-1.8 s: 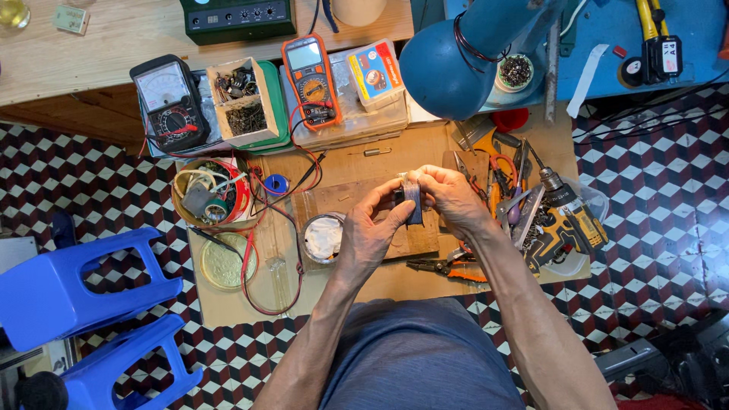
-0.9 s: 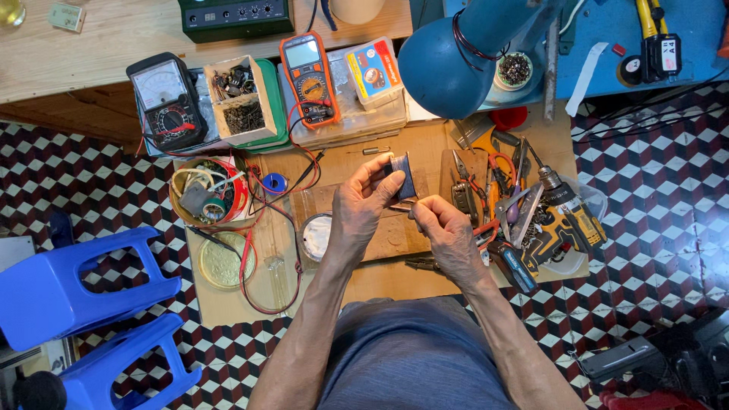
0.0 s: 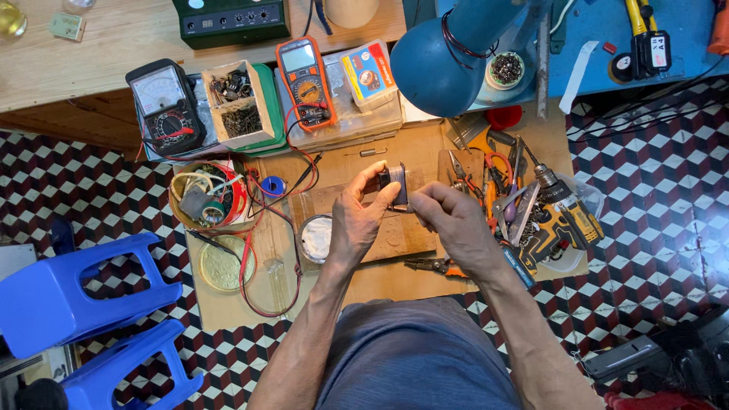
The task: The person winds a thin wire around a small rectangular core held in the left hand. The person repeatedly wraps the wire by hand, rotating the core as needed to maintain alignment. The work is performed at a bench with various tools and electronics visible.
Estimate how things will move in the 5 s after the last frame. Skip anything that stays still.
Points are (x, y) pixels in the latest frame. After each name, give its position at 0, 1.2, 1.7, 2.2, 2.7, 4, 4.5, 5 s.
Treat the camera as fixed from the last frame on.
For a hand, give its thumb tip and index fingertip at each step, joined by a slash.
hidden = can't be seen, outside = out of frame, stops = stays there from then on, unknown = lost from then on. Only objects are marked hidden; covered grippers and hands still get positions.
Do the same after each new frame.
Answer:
small dark rectangular coil core: (394, 186) (399, 200) (399, 199) (396, 179) (394, 174) (398, 209) stops
thin winding wire: (408, 196) (402, 172) (401, 174) (410, 196) (408, 199) (402, 177) stops
left hand: (395, 188)/(384, 166) (397, 202)/(391, 177) (398, 203)/(393, 175) (392, 177)/(388, 156) (390, 173)/(385, 153) (398, 212)/(391, 186) stops
right hand: (416, 196)/(417, 216) (402, 157)/(406, 174) (403, 164)/(405, 179) (413, 191)/(408, 205) (412, 206)/(409, 218) (404, 152)/(407, 170) (405, 150)/(407, 168) (405, 161)/(406, 177)

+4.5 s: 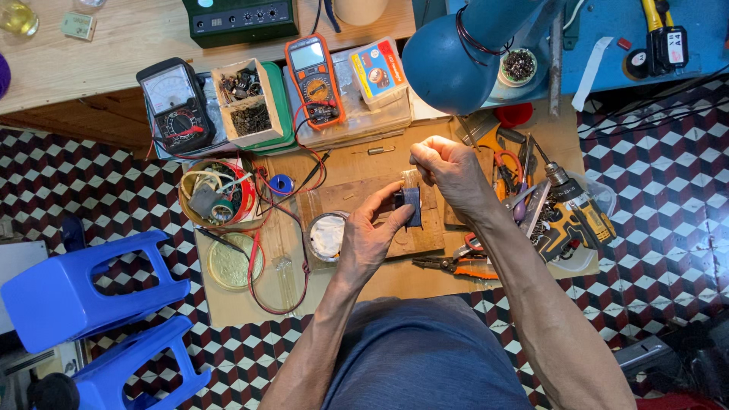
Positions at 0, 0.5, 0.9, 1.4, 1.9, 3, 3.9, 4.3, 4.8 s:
small dark rectangular coil core: (409, 206) (411, 203) (397, 172) (402, 171) (400, 177) (406, 194) (393, 171) stops
thin winding wire: (415, 172) (415, 176) (411, 196) (414, 196) (414, 192) (412, 166) (406, 193) stops
left hand: (410, 211)/(404, 183) (410, 207)/(405, 181) (394, 170)/(389, 149) (398, 170)/(393, 151) (401, 181)/(392, 157) (405, 198)/(400, 171) (386, 168)/(384, 155) (393, 167)/(388, 151) (395, 169)/(391, 151)
right hand: (415, 148)/(417, 166) (415, 159)/(416, 175) (418, 205)/(414, 217) (418, 205)/(418, 216) (419, 190)/(420, 210) (412, 150)/(415, 167) (412, 197)/(409, 212) (414, 198)/(414, 210) (416, 201)/(417, 212)

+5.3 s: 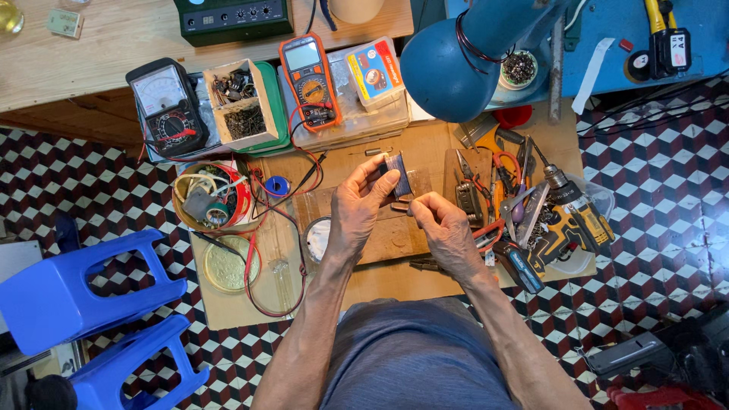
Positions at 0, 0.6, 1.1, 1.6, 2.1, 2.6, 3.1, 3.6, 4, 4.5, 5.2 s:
small dark rectangular coil core: (396, 175) (396, 176) (396, 199) (399, 204) (400, 203) (400, 202) (399, 202) (394, 190) (395, 175) (398, 176) (400, 188)
thin winding wire: (410, 199) (410, 200) (406, 184) (405, 173) (405, 172) (404, 170) (405, 170) (406, 195) (409, 200) stops
left hand: (393, 176)/(387, 155) (393, 176)/(387, 155) (398, 202)/(389, 175) (397, 210)/(392, 180) (398, 209)/(393, 179) (397, 208)/(392, 179) (397, 207)/(392, 179) (388, 188)/(386, 169) (390, 176)/(384, 154) (395, 177)/(389, 155) (399, 194)/(392, 165)
right hand: (414, 206)/(415, 217) (414, 205)/(415, 217) (413, 182)/(412, 201) (404, 153)/(406, 170) (403, 152)/(406, 169) (404, 149)/(406, 168) (404, 149)/(407, 167) (409, 189)/(404, 201) (413, 209)/(413, 221) (416, 211)/(417, 221) (418, 194)/(419, 212)

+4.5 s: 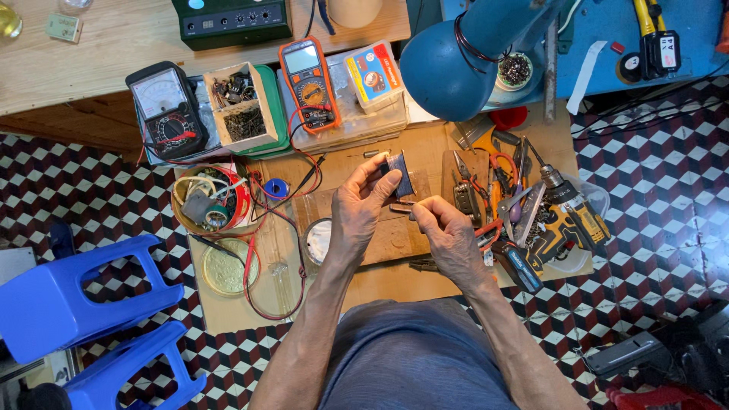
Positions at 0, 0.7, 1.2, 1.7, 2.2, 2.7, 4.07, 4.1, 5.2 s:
small dark rectangular coil core: (398, 175) (400, 188) (401, 206) (403, 203) (404, 203) (404, 198) (399, 175) stops
thin winding wire: (412, 202) (414, 196) (407, 171) (408, 169) (408, 169) (410, 175) (412, 201) stops
left hand: (395, 176)/(389, 155) (400, 193)/(392, 165) (399, 213)/(394, 182) (400, 211)/(395, 181) (402, 210)/(397, 181) (401, 203)/(398, 177) (395, 176)/(390, 155) stops
right hand: (416, 210)/(417, 220) (418, 193)/(419, 210) (405, 146)/(411, 167) (405, 145)/(410, 165) (407, 146)/(409, 165) (412, 162)/(413, 178) (417, 210)/(417, 223) stops

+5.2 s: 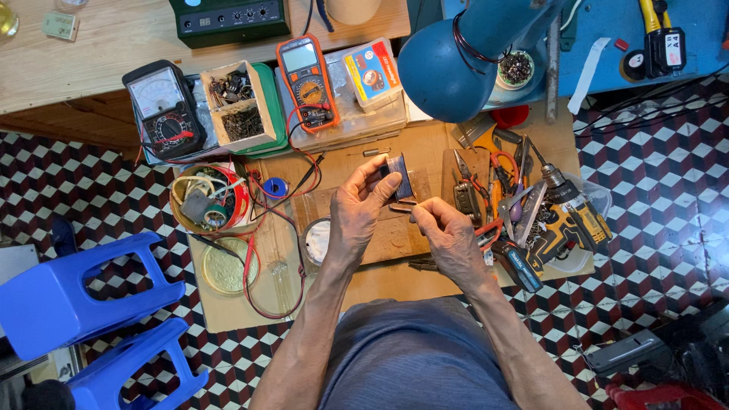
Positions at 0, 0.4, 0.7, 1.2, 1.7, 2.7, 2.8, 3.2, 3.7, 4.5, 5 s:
small dark rectangular coil core: (398, 178) (398, 177) (399, 183) (404, 204) (405, 213) (410, 214) (410, 212) (400, 189) (401, 184) stops
thin winding wire: (412, 203) (412, 202) (413, 204) (411, 180) (410, 180) (415, 186) (414, 187) (413, 202) (416, 207) stops
left hand: (395, 180)/(389, 155) (395, 179)/(388, 157) (400, 187)/(391, 161) (404, 211)/(395, 179) (406, 221)/(397, 191) (410, 221)/(403, 191) (409, 220)/(401, 190) (394, 188)/(391, 168) (398, 183)/(393, 163) (402, 187)/(395, 164) (408, 191)/(396, 166)
right hand: (416, 212)/(416, 223) (416, 212)/(416, 223) (417, 206)/(416, 220) (414, 165)/(417, 186) (410, 158)/(412, 177) (416, 170)/(418, 185) (416, 173)/(417, 187) (416, 196)/(410, 209) (419, 209)/(417, 221) (419, 213)/(420, 224) (420, 216)/(419, 226)

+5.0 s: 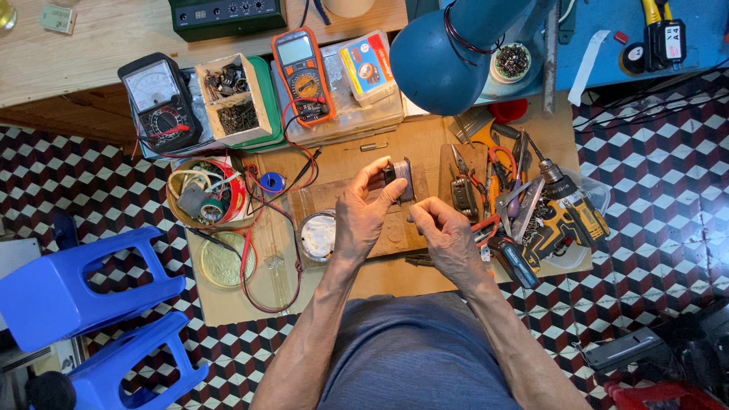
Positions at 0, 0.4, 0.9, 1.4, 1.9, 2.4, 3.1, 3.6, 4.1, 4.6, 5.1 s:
small dark rectangular coil core: (400, 181) (401, 215) (405, 216) (402, 215) (414, 206) (419, 183) (408, 150) (402, 147) (401, 148) (400, 148) (402, 198)
thin winding wire: (411, 206) (413, 195) (412, 183) (409, 180) (420, 173) (423, 156) (421, 172) (416, 176) stops
left hand: (402, 185)/(391, 160) (401, 225)/(394, 194) (403, 223)/(397, 194) (400, 221)/(395, 193) (412, 212)/(406, 181) (416, 186)/(416, 157) (402, 152)/(398, 129) (398, 148)/(392, 126) (398, 148)/(391, 126) (402, 150)/(390, 124) (403, 201)/(397, 171)
right hand: (414, 210)/(413, 221) (422, 185)/(419, 200) (416, 162)/(413, 176) (410, 157)/(410, 171) (420, 147)/(420, 161) (425, 141)/(423, 151) (423, 172)/(415, 179) (420, 181)/(416, 195) (419, 185)/(416, 200) (421, 181)/(418, 197) (429, 164)/(427, 182)

